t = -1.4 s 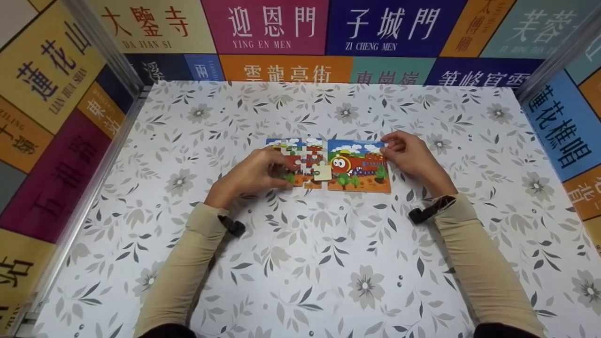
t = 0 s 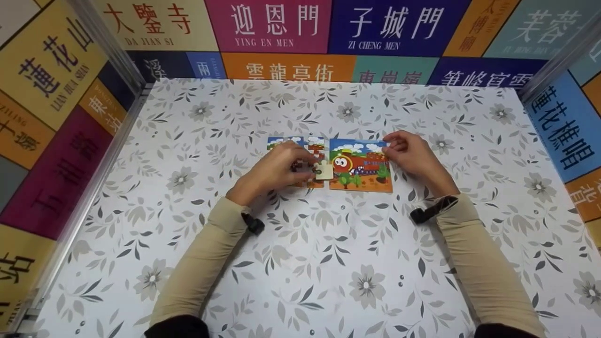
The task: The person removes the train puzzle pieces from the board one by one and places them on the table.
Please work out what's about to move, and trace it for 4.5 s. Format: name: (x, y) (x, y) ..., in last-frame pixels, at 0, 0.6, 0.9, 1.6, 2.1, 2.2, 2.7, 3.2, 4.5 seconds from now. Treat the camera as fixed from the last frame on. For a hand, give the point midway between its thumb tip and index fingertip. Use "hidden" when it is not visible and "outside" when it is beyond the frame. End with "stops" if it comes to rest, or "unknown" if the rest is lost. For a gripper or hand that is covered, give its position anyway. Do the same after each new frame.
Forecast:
jigsaw piece with a cream back: (325, 171) (327, 171) (327, 171) (327, 171) (328, 168) (329, 165) (322, 157) (312, 159) (266, 167)
left hand: (322, 165) (340, 169) (340, 169) (335, 171) (337, 167) (338, 164) (332, 153) (321, 155) (284, 168)

